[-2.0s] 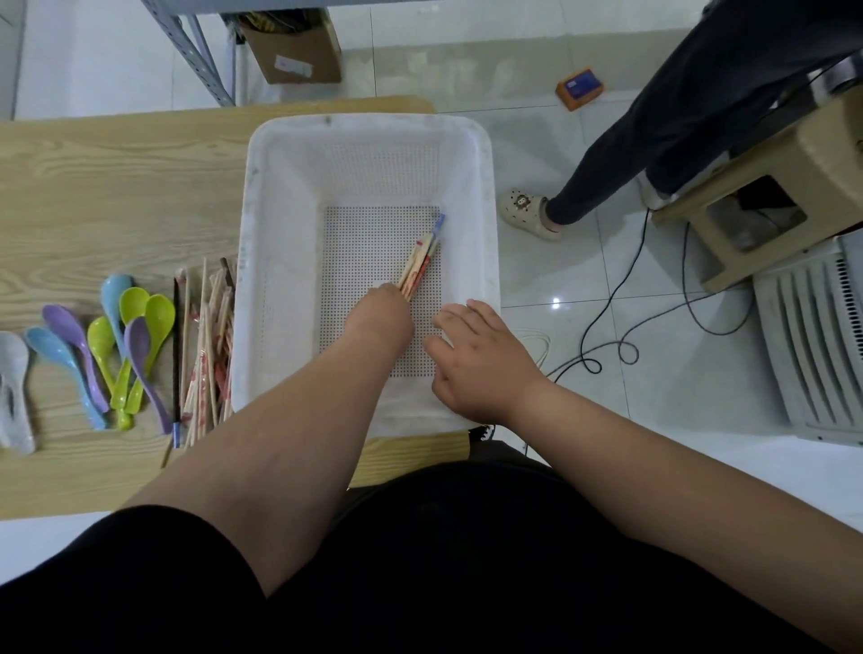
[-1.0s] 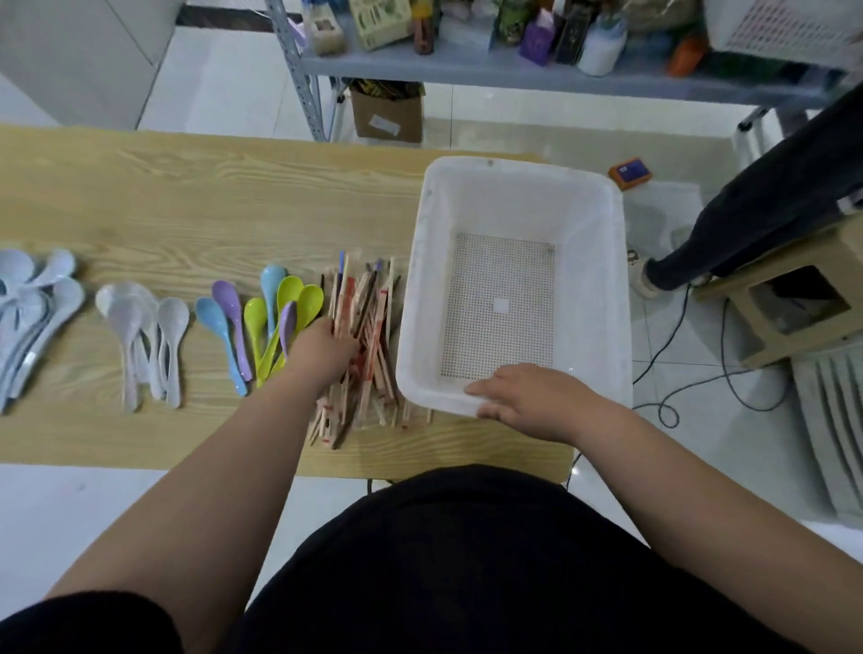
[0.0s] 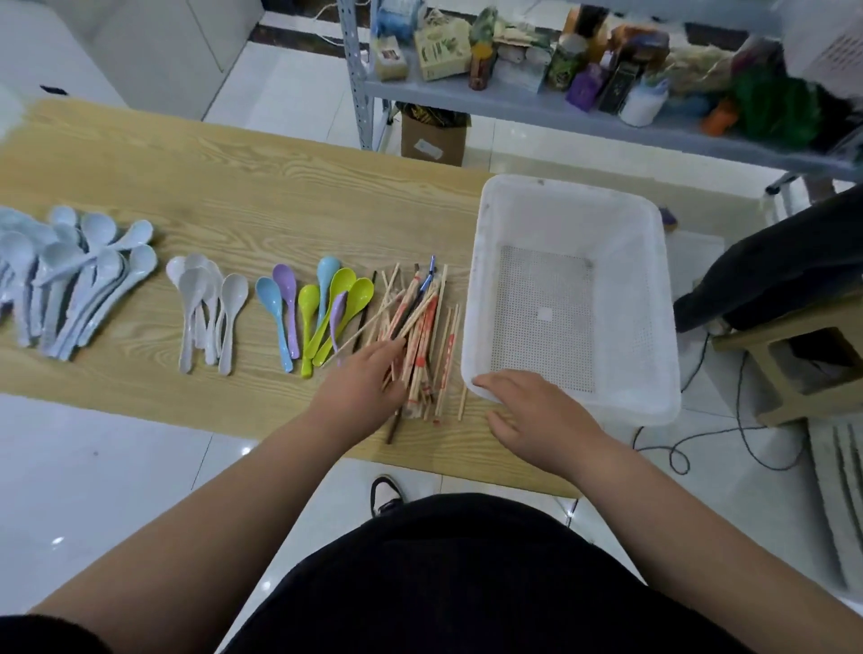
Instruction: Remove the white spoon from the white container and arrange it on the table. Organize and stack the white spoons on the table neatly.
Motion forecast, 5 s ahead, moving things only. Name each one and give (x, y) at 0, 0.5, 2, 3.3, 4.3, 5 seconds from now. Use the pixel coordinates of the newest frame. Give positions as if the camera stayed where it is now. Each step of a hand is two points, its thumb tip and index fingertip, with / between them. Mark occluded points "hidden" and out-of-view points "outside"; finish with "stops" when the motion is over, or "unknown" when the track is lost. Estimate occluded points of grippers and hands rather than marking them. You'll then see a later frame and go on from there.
white plastic basket: (569, 299) (544, 269) stops
white ceramic spoon: hidden hidden hidden (25, 272) outside outside
left hand: (400, 379)/(401, 335) (317, 567)/(316, 526) outside outside outside outside
right hand: (491, 410)/(475, 375) (380, 517)/(357, 508) outside (10, 282)/(39, 264) outside outside

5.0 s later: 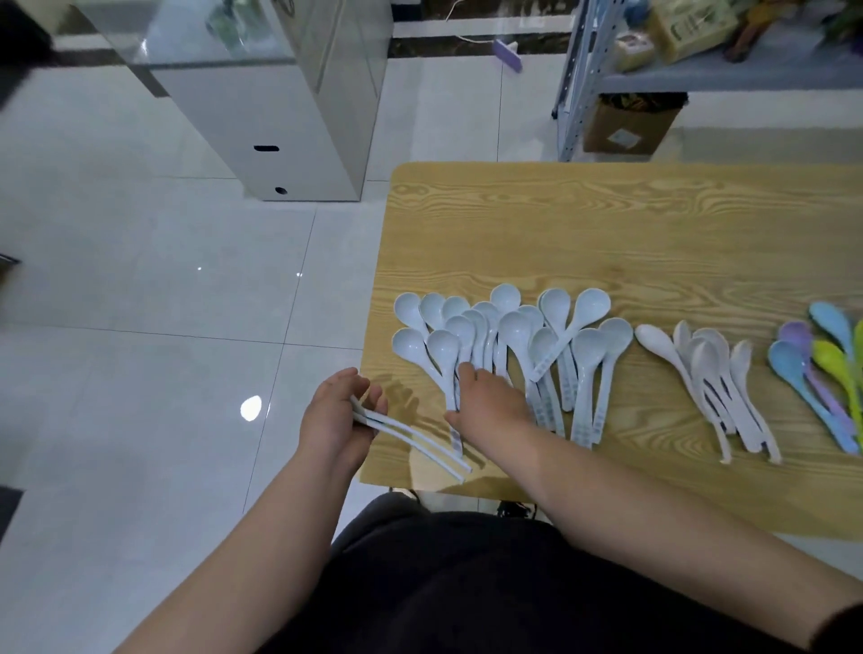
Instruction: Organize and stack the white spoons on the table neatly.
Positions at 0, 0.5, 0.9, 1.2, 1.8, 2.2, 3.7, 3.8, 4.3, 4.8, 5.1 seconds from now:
white ceramic spoon: (402, 438) (372, 427) (383, 406) (384, 415) (525, 355) (521, 255) (506, 207) (506, 207) (506, 205) stops
white ceramic spoon: (410, 430) (386, 417) (396, 395) (398, 405) (523, 349) (519, 262) (504, 217) (503, 217) (506, 217) (515, 217) (515, 217)
white ceramic spoon: (449, 383) (447, 372) (392, 384) (404, 398) (519, 341) (519, 267) (505, 226) (505, 227) (508, 228) (520, 230) (520, 230)
left hand: (362, 380)/(361, 372) (353, 355)/(355, 345) (356, 327)/(377, 331) (379, 334)/(377, 317) (475, 349)/(492, 328) (482, 258)/(485, 239) (484, 222)/(471, 188) (485, 224)/(471, 187) (486, 227)/(472, 189) (507, 329)/(512, 305) (557, 359)/(552, 348)
right hand: (449, 411)/(465, 378) (459, 392)/(464, 379) (393, 398)/(375, 373) (392, 397)/(388, 389) (557, 343)/(550, 367) (548, 273)/(548, 266) (542, 229)/(542, 204) (541, 229)/(543, 202) (539, 236)/(542, 206) (594, 316)/(593, 295) (574, 397)/(608, 347)

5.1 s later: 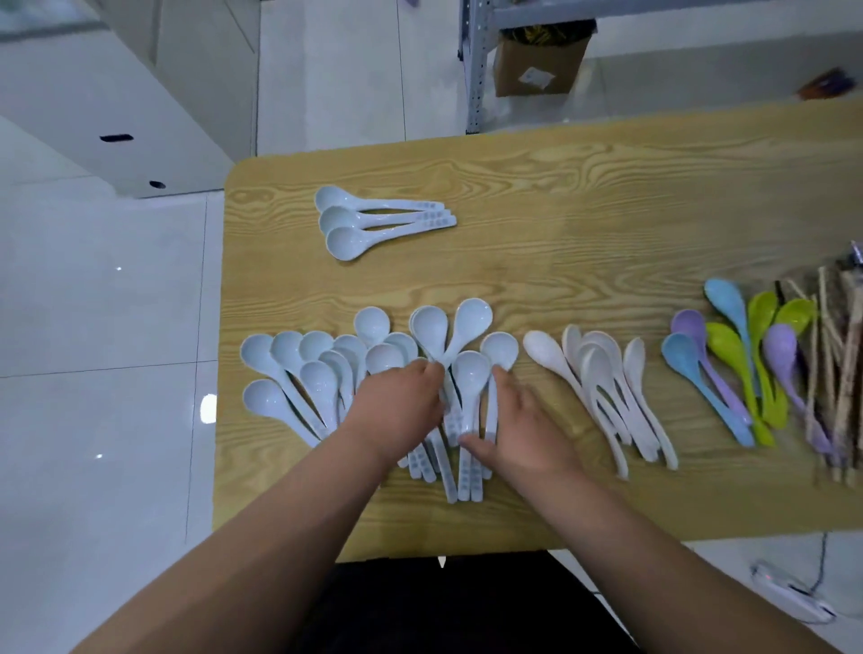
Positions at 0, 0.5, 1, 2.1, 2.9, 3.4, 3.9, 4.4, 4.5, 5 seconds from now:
white ceramic spoon: (453, 348) (456, 361) (420, 406) (355, 463) (409, 473) (406, 457) (316, 541) (311, 548) (341, 513) (417, 392)
white ceramic spoon: (495, 384) (495, 392) (510, 389) (400, 436) (493, 405) (469, 442) (326, 543) (314, 543) (345, 505) (416, 387)
white ceramic spoon: (469, 415) (469, 415) (469, 415) (469, 415) (484, 401) (457, 440) (337, 541) (319, 534) (350, 500) (412, 383)
left hand: (435, 393)/(429, 379) (422, 395)/(424, 400) (430, 467)/(442, 443) (372, 519)/(353, 509) (395, 473)/(400, 479) (395, 497)/(396, 465) (246, 538)/(254, 458) (249, 469)/(218, 469) (290, 463)/(276, 458) (371, 409)/(388, 386)
right hand: (460, 433)/(496, 364) (480, 433)/(505, 394) (507, 416)/(495, 424) (387, 467)/(374, 476) (487, 423)/(488, 435) (449, 452)/(431, 455) (302, 561)/(292, 543) (319, 548)/(287, 595) (362, 518)/(345, 558) (452, 381)/(441, 376)

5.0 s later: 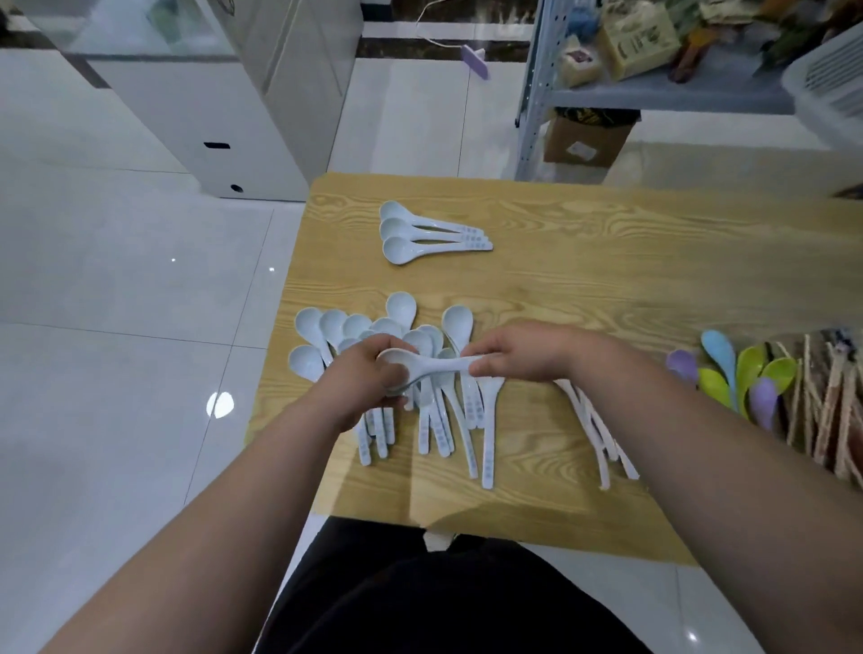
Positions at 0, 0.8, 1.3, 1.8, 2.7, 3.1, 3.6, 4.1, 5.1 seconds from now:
white ceramic spoon: (438, 371) (434, 266) (426, 257) stops
white ceramic spoon: (438, 367) (435, 271) (426, 264) (425, 262) (431, 260) (429, 261) (424, 260) (431, 261) (431, 261)
white ceramic spoon: (436, 363) (433, 274) (424, 267) (424, 265) (431, 264) (429, 268) (423, 276) (432, 273) (432, 273)
white ceramic spoon: (444, 405) (444, 405) (444, 405) (444, 405) (444, 405) (444, 405) (444, 405) (444, 405) (418, 407)
left hand: (399, 375)/(417, 359) (406, 270)/(405, 256) (403, 258)/(405, 244) (399, 256)/(398, 225) (405, 260)/(404, 225) (403, 265)/(401, 223) (405, 259)/(405, 220) (405, 329)/(407, 300) (395, 365)/(406, 361)
right hand: (469, 365)/(460, 363) (457, 278)/(460, 265) (450, 266)/(449, 247) (447, 264)/(454, 235) (444, 264)/(451, 232) (436, 267)/(449, 228) (430, 267)/(443, 226) (447, 320)/(445, 298) (490, 410)/(495, 389)

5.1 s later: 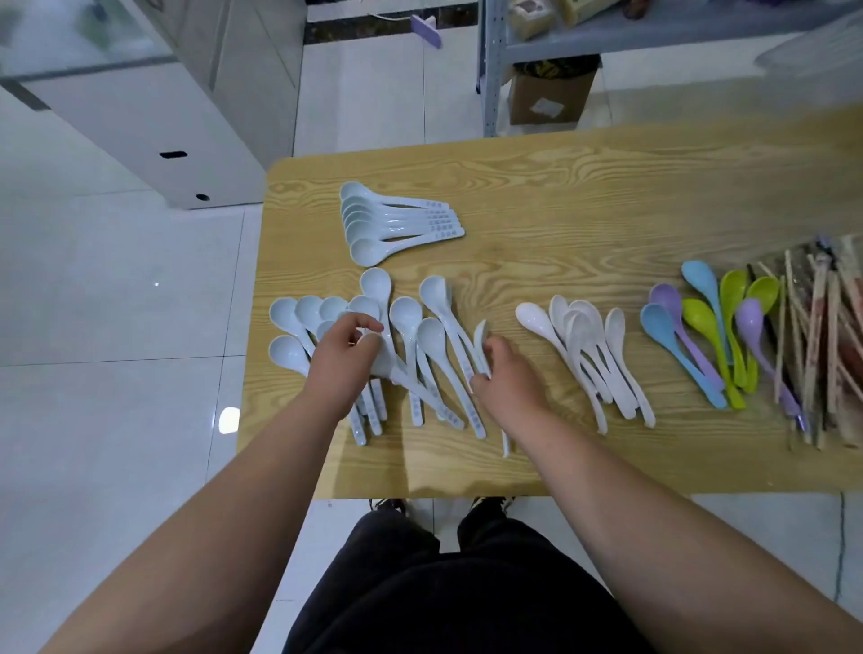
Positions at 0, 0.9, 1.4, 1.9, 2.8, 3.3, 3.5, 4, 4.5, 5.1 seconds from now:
white ceramic spoon: (395, 220) (395, 220) (395, 220) (395, 220) (395, 220) (395, 220) (399, 221) (397, 231) (390, 231) (387, 235)
white ceramic spoon: (396, 227) (396, 227) (396, 227) (396, 227) (396, 227) (396, 227) (400, 228) (397, 237) (391, 238) (388, 242)
white ceramic spoon: (398, 232) (398, 232) (398, 232) (398, 232) (398, 232) (398, 232) (401, 235) (396, 243) (390, 244) (388, 248)
white ceramic spoon: (402, 244) (402, 244) (402, 244) (402, 244) (402, 244) (402, 244) (402, 244) (394, 248) (390, 249) (386, 252)
white ceramic spoon: (405, 379) (337, 396) (289, 428) (317, 426) (405, 303) (402, 255) (400, 254) (398, 259) (395, 258) (390, 261)
white ceramic spoon: (489, 378) (339, 407) (304, 434) (323, 420) (406, 311) (402, 264) (400, 262) (398, 267) (398, 269) (394, 274)
left hand: (372, 338)/(382, 333) (293, 339)/(306, 344) (266, 342)/(284, 365) (278, 372)/(286, 362) (369, 307)/(378, 288) (350, 206)/(334, 177) (369, 209)/(354, 179) (376, 270)/(372, 206) (377, 263)/(366, 204) (343, 261)/(348, 256)
right hand: (477, 372)/(479, 350) (341, 437)/(319, 419) (269, 430)/(252, 407) (309, 434)/(300, 463) (425, 314)/(432, 307) (418, 257)/(421, 249) (415, 255)/(412, 242) (417, 259)/(410, 241) (406, 264)/(405, 204) (405, 266)/(407, 210)

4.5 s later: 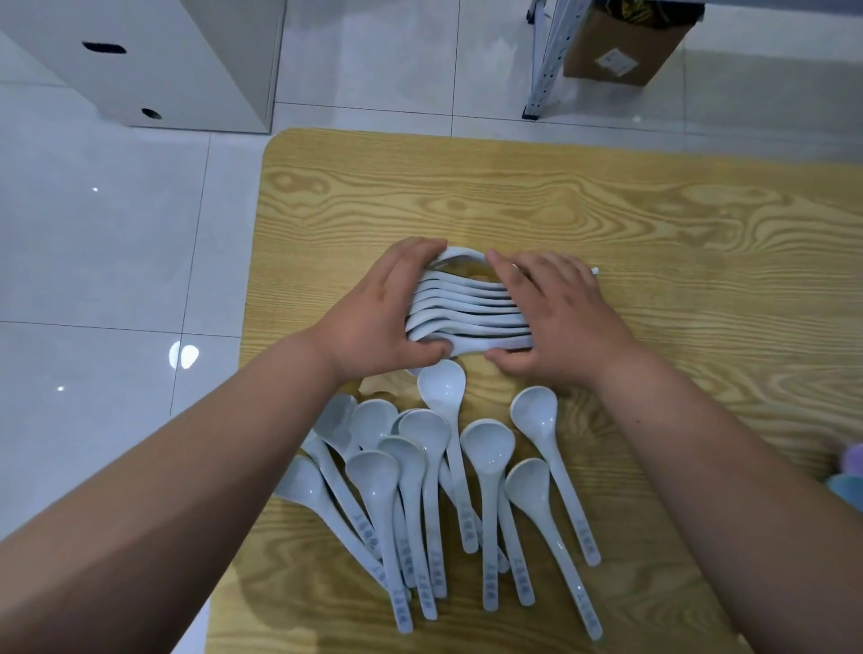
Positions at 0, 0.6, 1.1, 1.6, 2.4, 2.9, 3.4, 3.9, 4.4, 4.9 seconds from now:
white ceramic spoon: (479, 256) (479, 257) (486, 250) (482, 249) (477, 255) (464, 268) (461, 264) (468, 265) (464, 261) (474, 261)
white ceramic spoon: (472, 282) (462, 280) (463, 267) (458, 266) (461, 275) (456, 284) (457, 277) (467, 275) (465, 271) (475, 270)
white ceramic spoon: (469, 293) (459, 291) (462, 278) (457, 278) (460, 287) (454, 295) (455, 288) (466, 284) (466, 280) (475, 278)
white ceramic spoon: (468, 302) (458, 301) (461, 287) (456, 287) (459, 296) (453, 304) (454, 297) (466, 293) (467, 288) (476, 287)
white ceramic spoon: (465, 320) (456, 318) (459, 308) (456, 310) (459, 315) (453, 324) (451, 316) (465, 311) (468, 304) (476, 302)
white ceramic spoon: (465, 326) (454, 327) (459, 321) (457, 321) (462, 326) (453, 337) (450, 324) (463, 320) (469, 313) (476, 312)
white ceramic spoon: (469, 345) (459, 347) (463, 342) (460, 341) (466, 343) (453, 360) (450, 335) (464, 331) (469, 326) (478, 325)
left hand: (446, 345)/(437, 243) (388, 326)/(397, 323) (402, 304)/(405, 310) (417, 265)/(398, 287) (451, 327)/(401, 261) (427, 319)/(406, 269) (426, 342)/(397, 269) (436, 332)/(419, 247) (457, 337)/(420, 248) (457, 332)/(424, 238)
right hand: (490, 350)/(496, 249) (486, 351)/(497, 258) (489, 348)/(488, 265) (488, 345)/(484, 268) (477, 357)/(504, 254) (459, 372)/(491, 264) (464, 352)/(489, 262) (475, 345)/(502, 261) (469, 334)/(489, 252) (480, 335)/(506, 243)

